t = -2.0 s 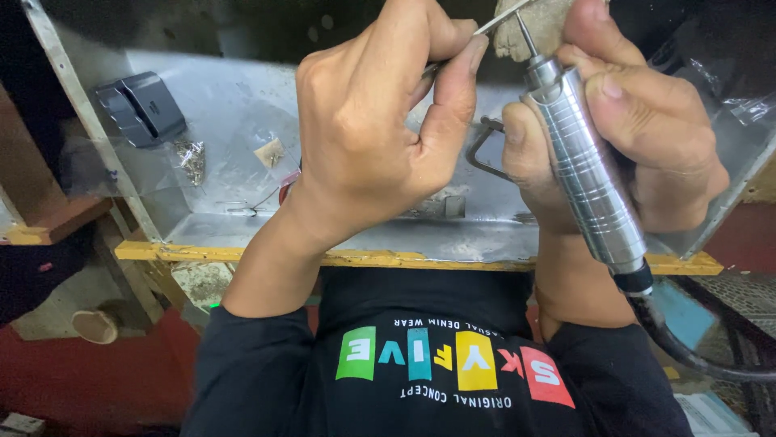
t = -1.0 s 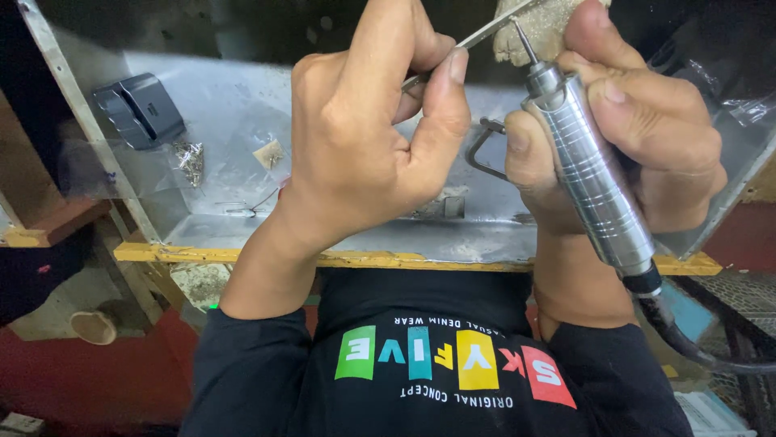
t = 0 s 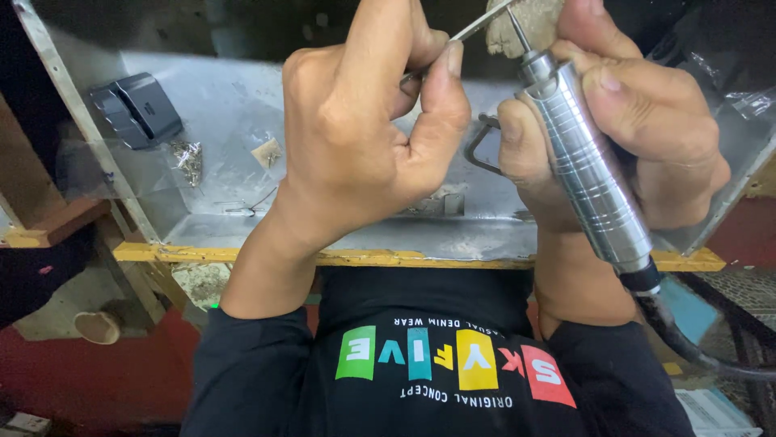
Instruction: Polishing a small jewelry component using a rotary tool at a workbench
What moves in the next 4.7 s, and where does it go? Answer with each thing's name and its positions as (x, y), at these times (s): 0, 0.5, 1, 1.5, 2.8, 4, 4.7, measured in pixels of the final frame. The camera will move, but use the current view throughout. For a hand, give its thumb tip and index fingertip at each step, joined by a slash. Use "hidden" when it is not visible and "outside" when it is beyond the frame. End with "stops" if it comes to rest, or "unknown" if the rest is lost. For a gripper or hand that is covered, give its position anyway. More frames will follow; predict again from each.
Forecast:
left hand: (446, 58)/(431, 55) (445, 60)/(429, 67) (448, 65)/(430, 62) (449, 63)/(429, 70) (435, 68)/(416, 65) (441, 64)/(418, 70) (445, 62)/(420, 73)
right hand: (502, 108)/(602, 93) (508, 109)/(604, 93) (510, 116)/(607, 96) (505, 112)/(603, 95) (517, 107)/(614, 89) (511, 111)/(609, 88) (515, 119)/(612, 91)

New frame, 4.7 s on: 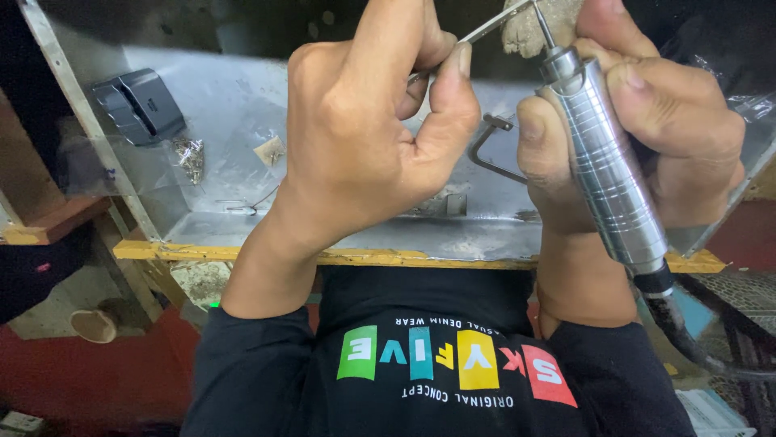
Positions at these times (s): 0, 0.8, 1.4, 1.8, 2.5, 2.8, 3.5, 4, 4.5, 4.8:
silver rotary tool handpiece: (604, 161) (606, 162) (631, 174) (665, 213) (677, 236) (647, 226) (704, 229) (611, 204) (589, 187) (590, 177)
thin notched silver strip: (469, 38) (469, 40) (465, 43) (485, 33) (473, 55) (484, 46) (477, 34) (449, 44) (469, 35) (472, 33)
left hand: (456, 61)/(432, 71) (455, 61)/(435, 62) (455, 63)/(429, 74) (468, 42)/(470, 86) (464, 75)/(450, 93) (460, 59)/(429, 93) (468, 44)/(396, 98) (420, 67)/(401, 69) (420, 62)/(400, 69) (427, 66)/(409, 68)
right hand: (526, 119)/(626, 92) (523, 114)/(623, 91) (558, 126)/(652, 104) (615, 175)/(683, 138) (632, 198)/(701, 161) (593, 186)/(668, 153) (654, 182)/(773, 145) (564, 163)/(643, 131) (509, 143)/(614, 121) (509, 133)/(608, 117)

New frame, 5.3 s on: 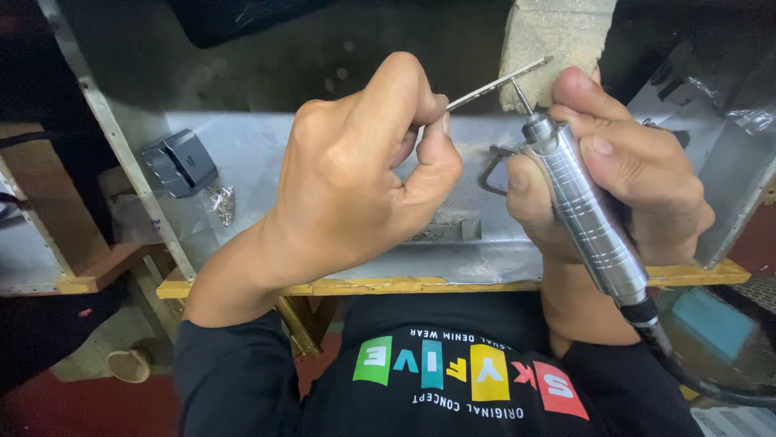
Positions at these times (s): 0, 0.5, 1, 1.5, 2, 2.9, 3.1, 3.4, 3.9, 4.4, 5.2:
right hand: (512, 160)/(595, 159) (506, 159)/(596, 155) (509, 153)/(598, 155) (511, 164)/(603, 163) (511, 162)/(602, 162) (508, 162)/(599, 157) (506, 166)/(597, 160) (525, 161)/(612, 154) (527, 158)/(615, 157) (529, 153)/(613, 160) (522, 154)/(611, 158)

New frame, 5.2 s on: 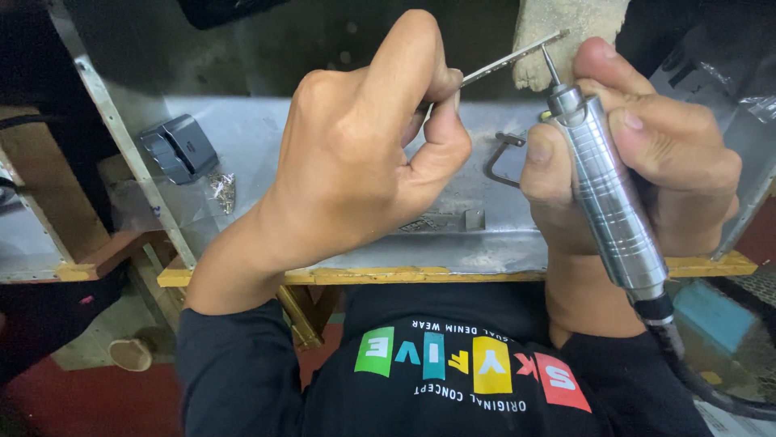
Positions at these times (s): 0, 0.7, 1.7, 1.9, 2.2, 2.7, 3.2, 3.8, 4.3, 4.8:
thin notched silver strip: (483, 72) (482, 74) (481, 75) (482, 74) (482, 75) (482, 74) (475, 74) (462, 79) stops
left hand: (431, 102)/(425, 100) (433, 107)/(427, 100) (431, 105)/(425, 102) (432, 106)/(427, 100) (430, 104)/(423, 107) (431, 110)/(425, 105) (428, 104)/(417, 107) (415, 108)/(402, 101) (414, 109)/(406, 103) (420, 110)/(408, 108)

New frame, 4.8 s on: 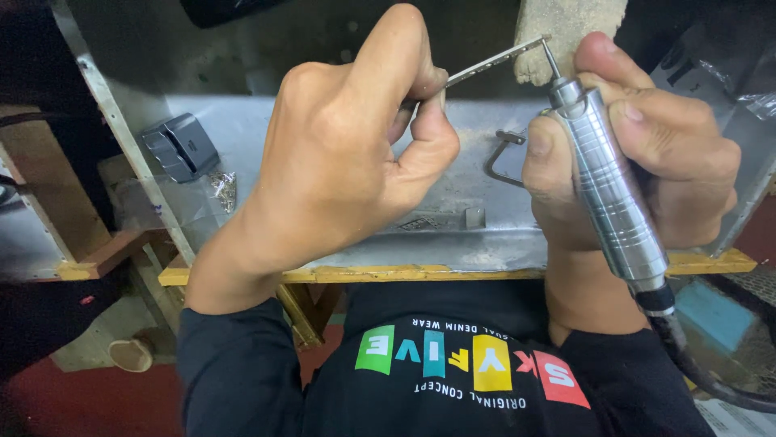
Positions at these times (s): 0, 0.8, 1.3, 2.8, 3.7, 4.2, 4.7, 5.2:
silver rotary tool handpiece: (610, 185) (608, 185) (607, 186) (649, 217) (641, 216) (638, 220) (652, 219) (669, 230)
thin notched silver strip: hidden hidden hidden (431, 262) hidden hidden hidden (592, 190)
right hand: (538, 126)/(629, 124) (532, 132)/(631, 125) (535, 125)/(624, 127) (589, 180)/(626, 153) (593, 190)/(631, 158) (591, 194)/(627, 162) (602, 185)/(642, 160) (630, 197)/(667, 170)

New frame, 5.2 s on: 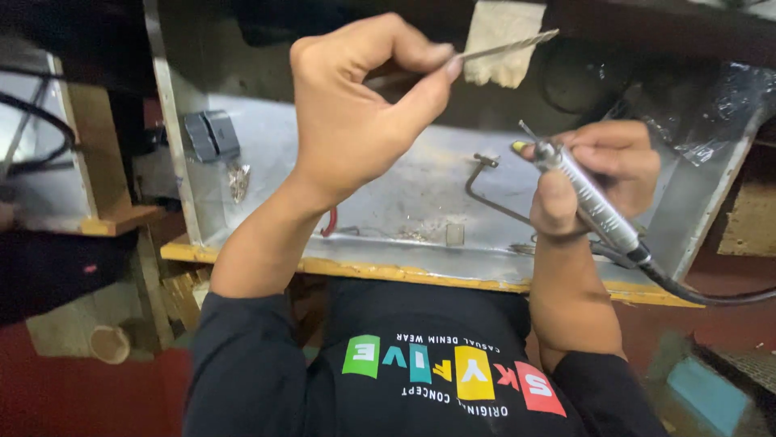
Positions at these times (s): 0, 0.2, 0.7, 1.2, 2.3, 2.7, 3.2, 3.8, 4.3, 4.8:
silver rotary tool handpiece: (588, 198) (590, 188) (562, 147) (532, 143) (528, 139) (528, 137) (529, 137) (537, 144) (531, 144) (529, 142)
thin notched silver strip: (468, 56) (457, 50) (436, 28) (424, 22) (430, 39) (431, 39) (428, 40) (430, 36) (441, 33) (443, 34)
left hand: (452, 58)/(436, 78) (425, 92)/(462, 28) (435, 65)/(441, 60) (419, 69)/(414, 85) (394, 86)/(418, 80) (396, 90)/(416, 82) (391, 88)/(412, 85) (412, 82)/(420, 83) (431, 75)/(435, 77) (428, 74)/(435, 80)
right hand: (556, 167)/(587, 155) (554, 161)/(586, 145) (518, 111)/(570, 91) (494, 105)/(552, 106) (486, 108)/(542, 102) (486, 105)/(540, 101) (487, 105)/(542, 98) (496, 116)/(555, 102) (495, 113)/(549, 104) (491, 108)/(546, 107)

